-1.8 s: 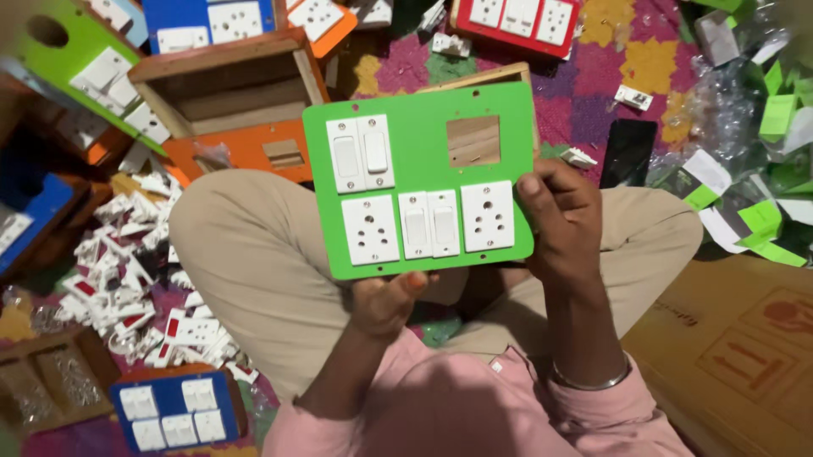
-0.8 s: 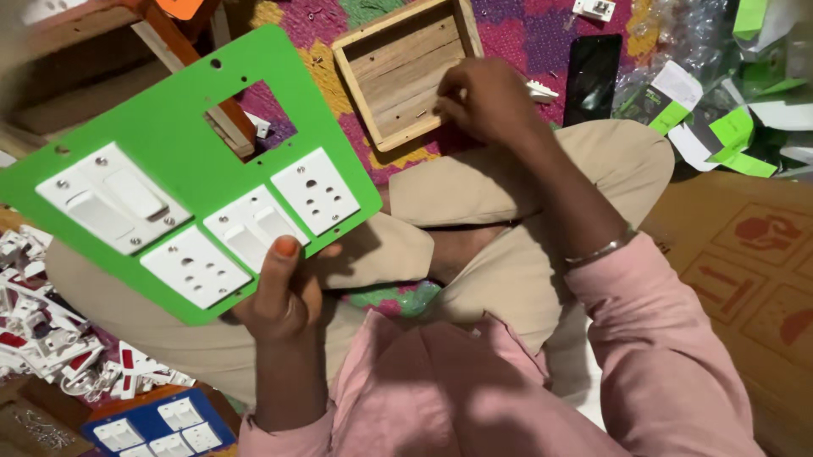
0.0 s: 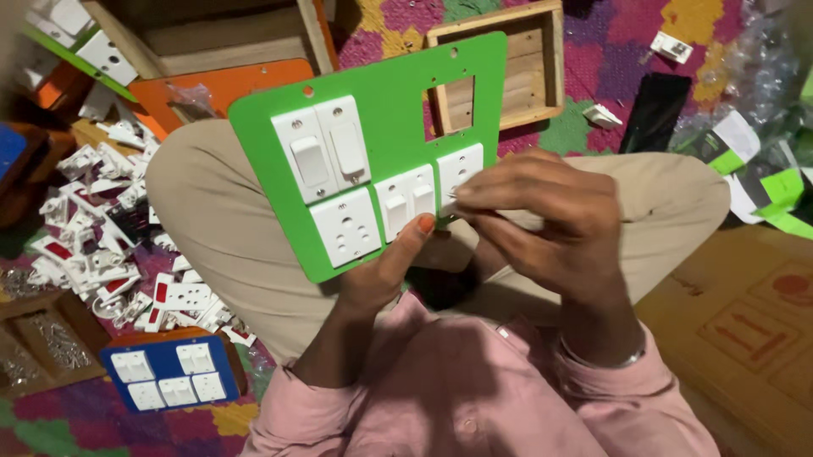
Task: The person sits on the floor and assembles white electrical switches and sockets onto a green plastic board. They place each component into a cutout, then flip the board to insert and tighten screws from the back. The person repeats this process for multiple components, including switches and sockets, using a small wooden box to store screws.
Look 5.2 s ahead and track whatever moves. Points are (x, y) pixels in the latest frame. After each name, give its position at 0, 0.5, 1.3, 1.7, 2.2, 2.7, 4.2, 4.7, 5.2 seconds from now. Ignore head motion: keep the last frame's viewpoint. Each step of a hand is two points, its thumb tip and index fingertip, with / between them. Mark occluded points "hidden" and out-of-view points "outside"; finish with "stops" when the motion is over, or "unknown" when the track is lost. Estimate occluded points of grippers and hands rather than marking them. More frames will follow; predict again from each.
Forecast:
green switch board with white switches and sockets: (375, 155) (406, 174) (404, 168) (402, 169) (410, 174) (411, 176) hidden hidden (281, 127)
left hand: (423, 222)/(425, 196) (438, 236)/(439, 213) (429, 230)/(433, 213) (430, 232)/(430, 203) (428, 234)/(438, 221) (425, 230)/(432, 211) unknown
right hand: (480, 204)/(481, 190) (457, 216)/(446, 196) (443, 195)/(444, 167) (448, 200)/(439, 145) (454, 197)/(448, 154) (444, 193)/(447, 159) outside unknown

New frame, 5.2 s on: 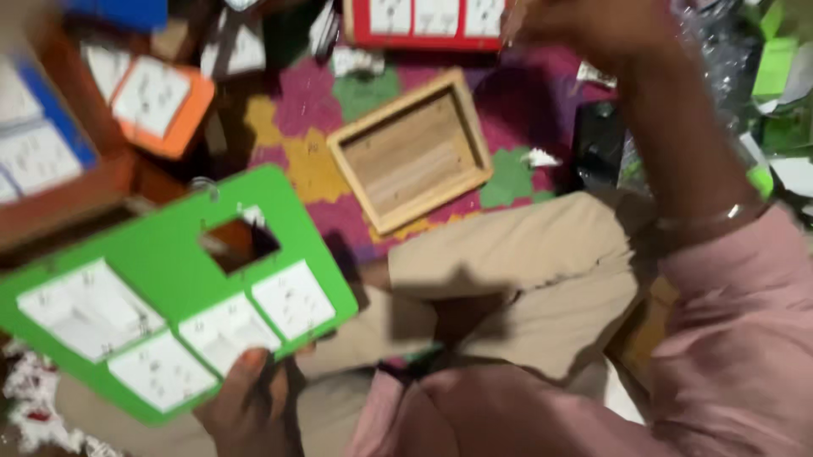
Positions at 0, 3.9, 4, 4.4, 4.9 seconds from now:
green switch board with white switches and sockets: (191, 298) (207, 298) (207, 307) (205, 298) (211, 285)
left hand: (251, 356)/(219, 305) (256, 352)/(222, 312) (261, 367)/(227, 320) (265, 356)/(236, 298) (285, 342)/(252, 288)

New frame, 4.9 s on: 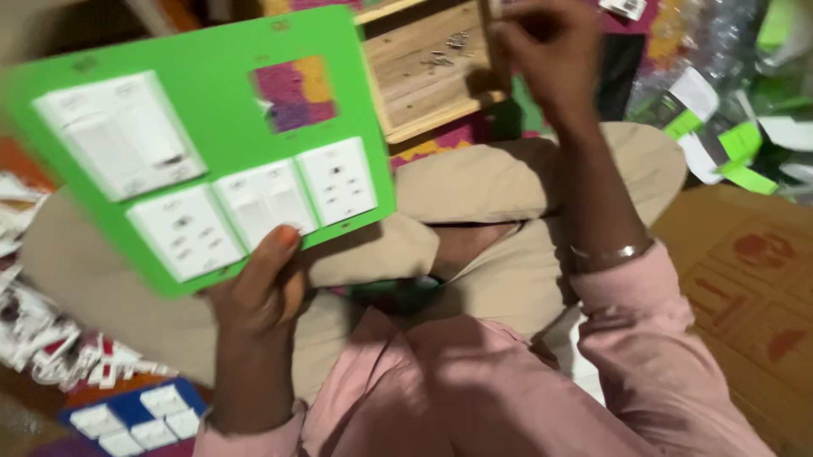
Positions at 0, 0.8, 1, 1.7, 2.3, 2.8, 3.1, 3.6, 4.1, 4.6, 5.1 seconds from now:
green switch board with white switches and sockets: (210, 150) (289, 149) (213, 161) (256, 152) (276, 154) (279, 159) (266, 151) (401, 178) (452, 231) (461, 157) (234, 115)
left hand: (290, 226)/(253, 168) (325, 228)/(298, 181) (287, 241)/(274, 175) (303, 227)/(301, 179) (325, 235)/(329, 201) (322, 240)/(326, 205) (298, 236)/(314, 200) (427, 356)/(390, 324) (423, 340)/(478, 322) (416, 265)/(465, 219) (255, 249)/(217, 168)
right hand: (494, 19)/(499, 8) (506, 38)/(507, 30) (474, 63)/(479, 50) (454, 40)/(461, 34) (345, 243)/(337, 246) (344, 253)/(327, 253) (369, 277)/(401, 224) (543, 157)/(509, 130) (605, 184)/(560, 149) (528, 22)/(488, 70) (462, 31)/(463, 33)

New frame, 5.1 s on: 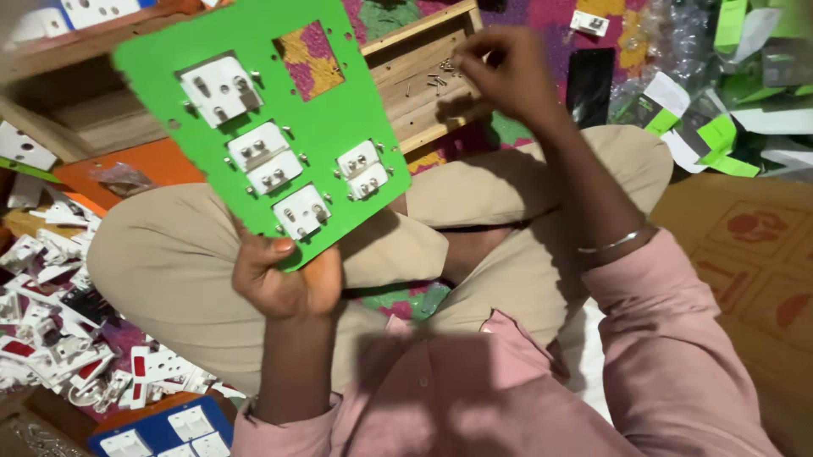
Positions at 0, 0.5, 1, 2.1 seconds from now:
green switch board with white switches and sockets: (269, 127) (272, 133) (309, 129) (355, 128)
left hand: (287, 245)/(254, 173) (276, 248)/(251, 172) (289, 241)/(263, 159) (322, 247)/(293, 142)
right hand: (456, 55)/(456, 57) (472, 58)/(466, 48) (445, 77)/(451, 63) (356, 147)/(352, 122)

